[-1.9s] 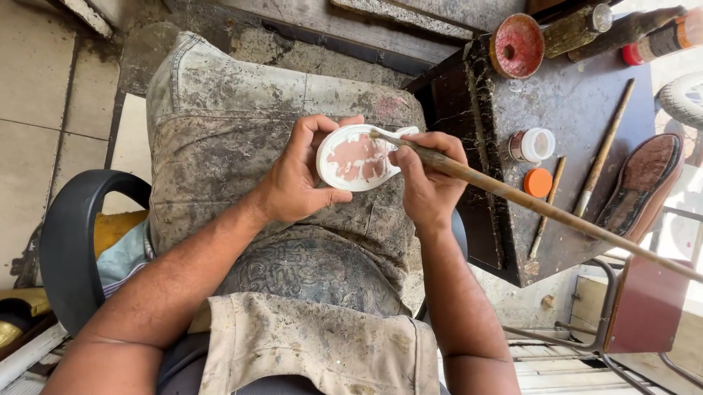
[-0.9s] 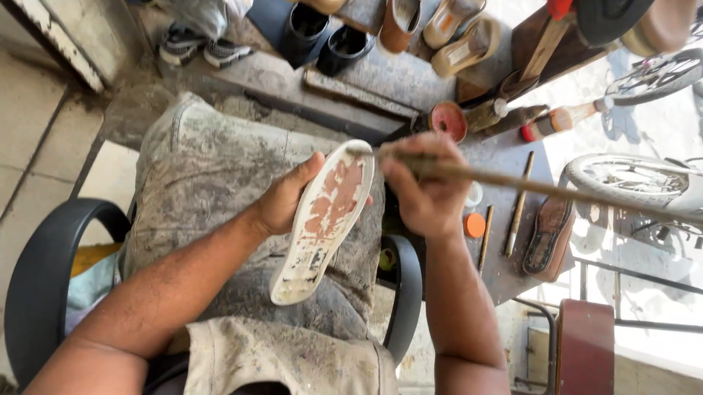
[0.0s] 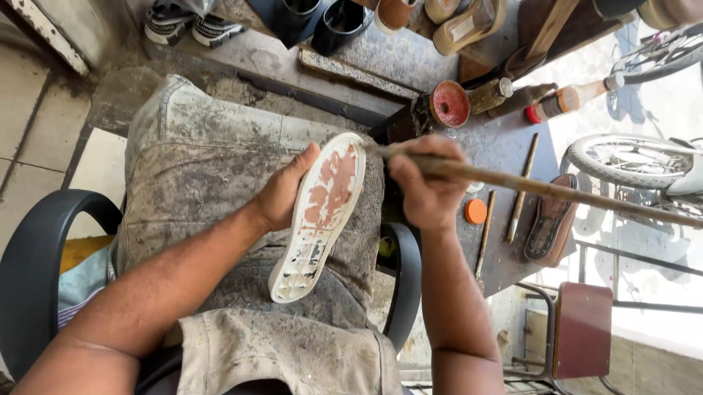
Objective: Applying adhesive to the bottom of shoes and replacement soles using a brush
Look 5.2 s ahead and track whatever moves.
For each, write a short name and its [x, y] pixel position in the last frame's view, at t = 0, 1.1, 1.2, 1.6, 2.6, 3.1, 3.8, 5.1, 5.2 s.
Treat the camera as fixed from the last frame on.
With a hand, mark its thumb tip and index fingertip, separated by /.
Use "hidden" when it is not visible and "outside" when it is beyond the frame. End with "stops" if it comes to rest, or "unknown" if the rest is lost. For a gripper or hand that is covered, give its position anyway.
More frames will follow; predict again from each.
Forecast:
white rubber shoe sole with reddish patches: [319, 217] [315, 216] [317, 217] [321, 222] [329, 205] [329, 205] [331, 218] stops
long wooden-handled brush: [533, 187] [479, 196] [519, 193] [489, 144] [559, 195] [553, 205] [489, 232] [520, 189] [513, 192]
left hand: [314, 150]/[355, 165] [308, 152]/[347, 164] [311, 150]/[353, 167] [319, 158]/[358, 172] [297, 163]/[353, 174] [300, 164]/[356, 177] [316, 188]/[363, 182] [305, 188]/[352, 167] [306, 181]/[355, 166]
right hand: [386, 156]/[407, 149] [383, 185]/[398, 183] [401, 178]/[421, 176] [393, 127]/[410, 123] [480, 183]/[484, 178] [511, 181]/[514, 188] [370, 187]/[387, 183] [412, 153]/[433, 153] [405, 155]/[424, 156]

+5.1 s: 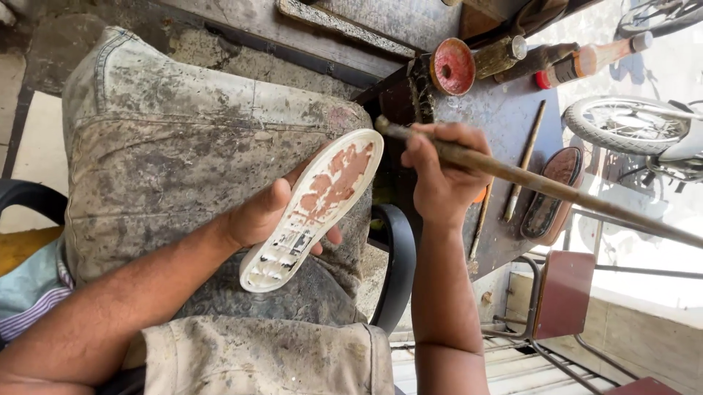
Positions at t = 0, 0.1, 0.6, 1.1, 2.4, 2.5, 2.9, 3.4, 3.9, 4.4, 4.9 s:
white rubber shoe sole with reddish patches: [314, 211] [315, 212] [310, 217] [302, 199] [307, 199] [303, 201] [308, 200] stops
long wooden-handled brush: [538, 183] [528, 186] [507, 231] [456, 141] [483, 163] [456, 172] [469, 144] [475, 182] [486, 168] [479, 164] [437, 152]
left hand: [283, 185]/[341, 150] [284, 175]/[344, 149] [273, 176]/[345, 156] [293, 141]/[343, 164] [297, 141]/[345, 166] [299, 142]/[345, 166] [298, 138]/[345, 163] [297, 137]/[341, 162] [298, 140]/[343, 162] [300, 142]/[342, 164] [304, 143]/[344, 164]
right hand: [412, 136]/[437, 136] [403, 138]/[425, 139] [350, 182]/[370, 184] [338, 162]/[346, 149] [359, 155]/[368, 147] [323, 179]/[330, 167] [361, 145]/[366, 135] [357, 196]/[360, 193] [370, 175]/[371, 170] [363, 187]/[369, 183] [363, 139]/[368, 131]

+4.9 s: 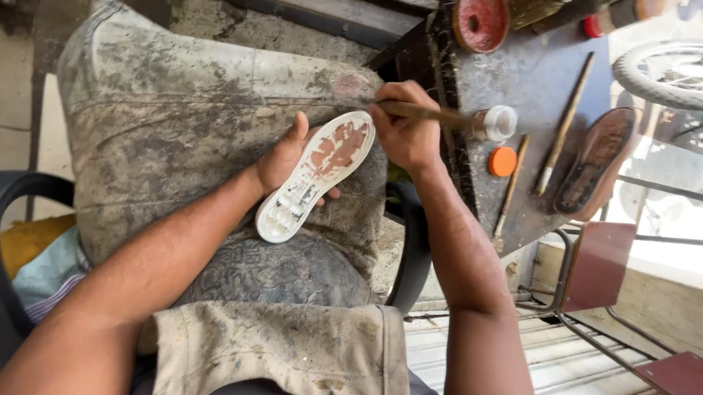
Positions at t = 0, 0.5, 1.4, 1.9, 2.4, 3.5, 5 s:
white rubber shoe sole with reddish patches: [314, 177] [335, 180] [327, 177] [323, 178] [351, 204] [379, 248] [373, 243]
long wooden-handled brush: [456, 118] [672, 154] [547, 173] [488, 151] [584, 229] [583, 295] [526, 314]
left hand: [304, 114]/[351, 135] [316, 181]/[356, 152] [287, 142]/[339, 147] [287, 140]/[340, 147] [302, 181]/[367, 171] [364, 197]/[395, 212] [341, 183]/[397, 208]
right hand: [370, 106]/[376, 96] [535, 133]/[545, 122] [497, 147]/[499, 155] [357, 146]/[372, 135] [500, 182]/[510, 183] [470, 206]/[488, 213] [409, 237]/[425, 244]

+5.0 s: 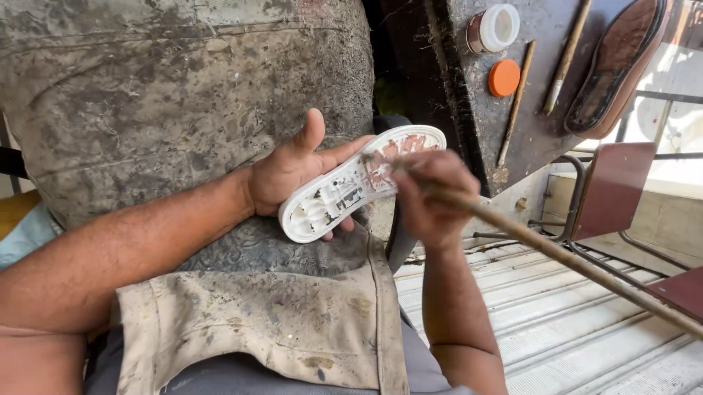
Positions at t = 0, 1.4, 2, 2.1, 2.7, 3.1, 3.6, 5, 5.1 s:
white rubber shoe sole with reddish patches: [358, 182] [300, 101] [297, 101] [297, 100] [300, 98] [308, 97] [314, 106] [305, 104] [305, 99]
long wooden-handled brush: [529, 238] [454, 65] [449, 87] [540, 53] [440, 75] outside [678, 13] [480, 125] [416, 98]
left hand: [309, 114]/[384, 142] [239, 71]/[305, 79] [241, 67]/[306, 73] [241, 69]/[306, 75] [235, 69]/[312, 75] [256, 83]/[322, 88] [263, 98]/[324, 105] [236, 72]/[317, 85] [236, 70]/[314, 82]
right hand: [398, 171]/[415, 175] [309, 104]/[312, 95] [357, 71]/[357, 72] [391, 35]/[398, 28] [349, 109]/[351, 117] [580, 48]/[585, 29] [525, 29]/[534, 13] [317, 96]/[321, 99] [298, 116]/[304, 113]

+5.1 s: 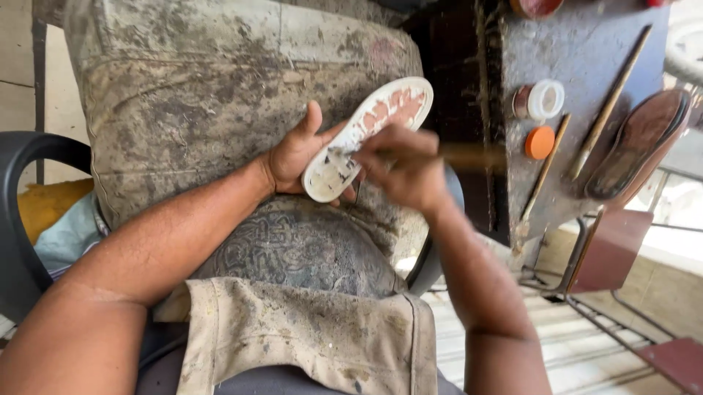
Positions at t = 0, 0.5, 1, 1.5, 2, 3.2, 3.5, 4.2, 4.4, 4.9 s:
white rubber shoe sole with reddish patches: [362, 138] [365, 141] [363, 141] [361, 141] [360, 138] [421, 95] [414, 145] [384, 157] [357, 139] [329, 82]
long wooden-handled brush: [472, 157] [582, 70] [593, 74] [537, 113] [462, 189] [589, 263] [662, 193] [685, 266] outside outside
left hand: [309, 105]/[370, 122] [307, 118]/[369, 132] [305, 121]/[365, 131] [302, 114]/[362, 124] [312, 102]/[375, 117] [336, 111]/[428, 58] [328, 172]/[423, 115] [325, 88]/[394, 129] [310, 165]/[328, 121] [290, 92]/outside
right hand: [356, 153]/[363, 152] [412, 67]/[436, 64] [436, 67]/[454, 66] [425, 95]/[440, 93] [322, 204]/[331, 199] [425, 168]/[459, 165] [509, 63]/[537, 72] [546, 146]/[547, 162] [595, 132]/[611, 120] [592, 104]/[606, 97]

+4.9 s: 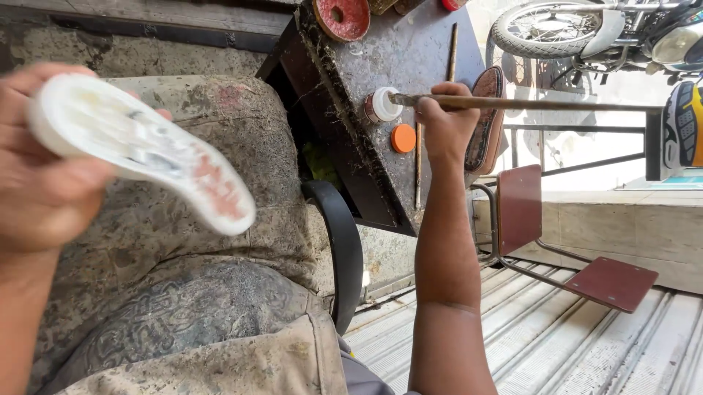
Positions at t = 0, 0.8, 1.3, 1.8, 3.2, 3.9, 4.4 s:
white rubber shoe sole with reddish patches: [148, 148] [177, 237] [175, 238] [182, 236] [173, 236] [162, 224] [159, 224]
long wooden-handled brush: [527, 104] [396, 171] [404, 126] [392, 118] [358, 113] [314, 235] [332, 304]
left hand: [103, 169]/[82, 78] [172, 135]/[218, 143] [156, 142]/[199, 150] [161, 145]/[207, 145] [143, 144]/[195, 141] [121, 133]/[176, 152] [115, 132]/[174, 149]
right hand: [424, 101]/[431, 93] [235, 168]/[252, 145] [262, 125]/[276, 110] [234, 101]/[260, 93] [201, 121]/[221, 110] [190, 285]/[201, 277] [196, 263]/[215, 248]

